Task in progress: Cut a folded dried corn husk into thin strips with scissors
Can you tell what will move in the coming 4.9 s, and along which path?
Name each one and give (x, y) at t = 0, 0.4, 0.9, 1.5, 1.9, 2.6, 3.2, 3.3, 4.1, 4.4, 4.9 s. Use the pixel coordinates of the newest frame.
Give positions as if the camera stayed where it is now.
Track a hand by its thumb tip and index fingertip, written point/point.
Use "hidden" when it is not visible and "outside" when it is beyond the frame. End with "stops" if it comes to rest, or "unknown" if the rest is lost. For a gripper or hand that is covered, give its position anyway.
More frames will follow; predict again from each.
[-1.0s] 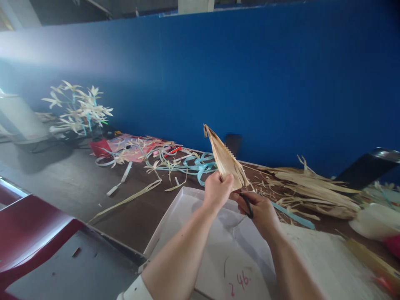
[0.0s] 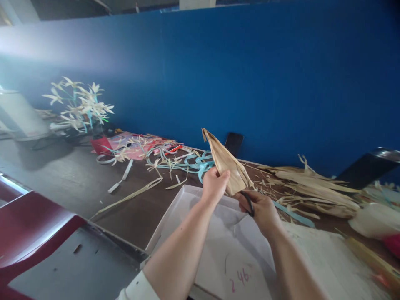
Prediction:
folded dried corn husk: (227, 164) (227, 165) (230, 166) (230, 165) (229, 164) (237, 168) (227, 174) (226, 174) (203, 162) (210, 164) (214, 165)
black-handled scissors: (244, 195) (247, 195) (250, 198) (249, 197) (248, 197) (269, 186) (256, 187) (256, 187) (251, 183) (234, 158) (230, 154)
left hand: (228, 171)/(228, 174) (229, 171)/(229, 173) (231, 173)/(231, 176) (231, 173)/(231, 177) (230, 172)/(230, 176) (238, 179)/(237, 181) (238, 175)/(234, 175) (234, 174)/(231, 174) (213, 164)/(212, 166) (221, 167)/(221, 170) (225, 169)/(225, 172)
right hand: (237, 194)/(236, 199) (238, 194)/(241, 204) (241, 198)/(244, 205) (241, 198)/(243, 204) (238, 196)/(239, 201) (254, 186)/(256, 180) (243, 191)/(246, 185) (241, 192)/(245, 186) (244, 184)/(248, 179) (239, 162)/(233, 150) (236, 158)/(229, 147)

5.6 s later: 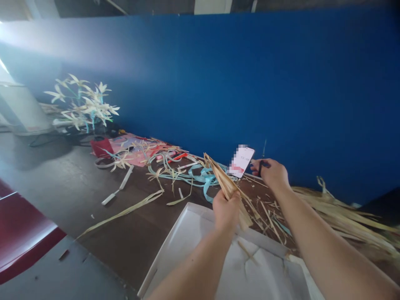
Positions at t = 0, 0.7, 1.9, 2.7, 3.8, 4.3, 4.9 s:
folded dried corn husk: (226, 183) (241, 193) (261, 197) (233, 170) (227, 170) (225, 175) (225, 176)
black-handled scissors: (262, 162) (283, 212) (301, 219) (280, 216) (255, 226) (261, 221) (263, 220)
left hand: (238, 192)/(238, 193) (250, 199)/(245, 200) (274, 225)/(267, 217) (235, 188)/(232, 192) (231, 185)/(230, 191) (236, 189)/(232, 192) (236, 189)/(233, 192)
right hand: (253, 160)/(255, 162) (269, 214)/(270, 203) (287, 211)/(284, 206) (271, 215)/(264, 213) (248, 231)/(239, 220) (253, 223)/(245, 214) (254, 222)/(246, 216)

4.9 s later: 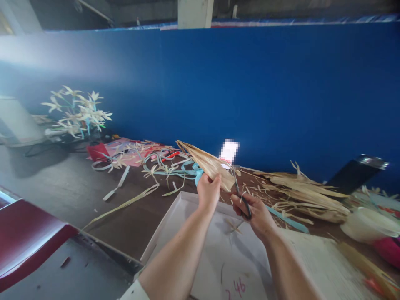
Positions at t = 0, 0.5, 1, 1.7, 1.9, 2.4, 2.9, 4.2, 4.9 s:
folded dried corn husk: (210, 165) (209, 164) (210, 163) (210, 162) (210, 162) (215, 162) (217, 162) (220, 163) (227, 166)
left hand: (219, 174)/(218, 178) (219, 173)/(217, 179) (217, 173)/(216, 174) (216, 173)/(215, 176) (215, 173)/(215, 176) (219, 174)/(218, 178) (220, 175)/(218, 179) (226, 178)/(223, 176) (230, 182)/(227, 178)
right hand: (232, 197)/(229, 195) (231, 198)/(230, 200) (230, 198)/(226, 197) (229, 201)/(227, 205) (229, 201)/(226, 201) (230, 200)/(226, 199) (231, 200)/(228, 203) (231, 199)/(229, 201) (232, 199)/(236, 209)

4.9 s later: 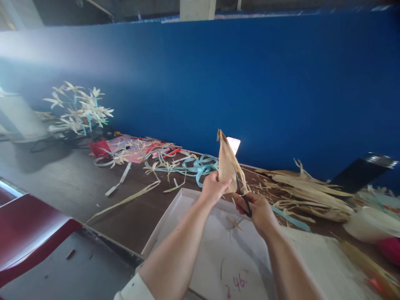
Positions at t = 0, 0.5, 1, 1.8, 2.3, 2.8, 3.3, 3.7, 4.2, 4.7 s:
folded dried corn husk: (228, 163) (229, 163) (230, 163) (232, 159) (232, 159) (232, 159) (232, 159) (234, 159) (238, 161) (239, 161)
left hand: (231, 179)/(228, 176) (231, 179)/(229, 176) (233, 179)/(230, 177) (227, 176)/(225, 178) (225, 175)/(223, 177) (223, 173)/(222, 177) (222, 172)/(221, 175) (223, 171)/(222, 174) (228, 176)/(225, 177) (227, 175)/(224, 178)
right hand: (232, 196)/(237, 206) (233, 196)/(234, 199) (234, 195)/(234, 197) (234, 196)/(231, 194) (234, 197)/(232, 197) (233, 198)/(242, 212) (234, 199)/(236, 206) (234, 199)/(232, 201) (235, 197)/(238, 206) (238, 196)/(245, 210)

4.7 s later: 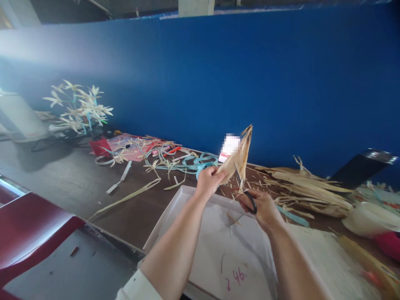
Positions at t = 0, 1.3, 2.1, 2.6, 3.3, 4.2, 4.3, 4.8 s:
folded dried corn husk: (238, 158) (238, 159) (232, 155) (226, 150) (221, 149) (220, 151) (219, 151) (222, 155)
black-handled scissors: (246, 193) (246, 193) (243, 195) (237, 193) (237, 191) (238, 193) stops
right hand: (237, 193)/(244, 206) (237, 194)/(245, 206) (232, 194)/(229, 190) (228, 197)/(226, 193) (230, 195)/(227, 191) stops

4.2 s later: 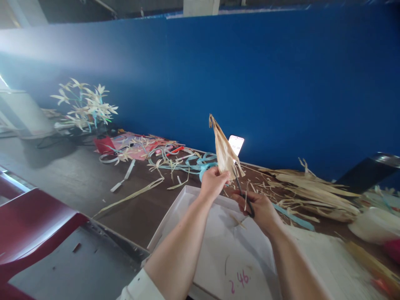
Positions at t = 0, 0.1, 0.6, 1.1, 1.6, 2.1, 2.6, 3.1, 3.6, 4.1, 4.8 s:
folded dried corn husk: (224, 152) (224, 152) (227, 156) (228, 155) (226, 156) (227, 159) (229, 162) (228, 160) (225, 163) (224, 163) (228, 165)
right hand: (235, 197)/(232, 193) (235, 197)/(232, 192) (234, 197)/(232, 191) (234, 196)/(232, 192) (233, 197)/(230, 193) (234, 196)/(232, 191) (235, 196)/(232, 193) (236, 197)/(232, 193) (236, 197)/(236, 204) stops

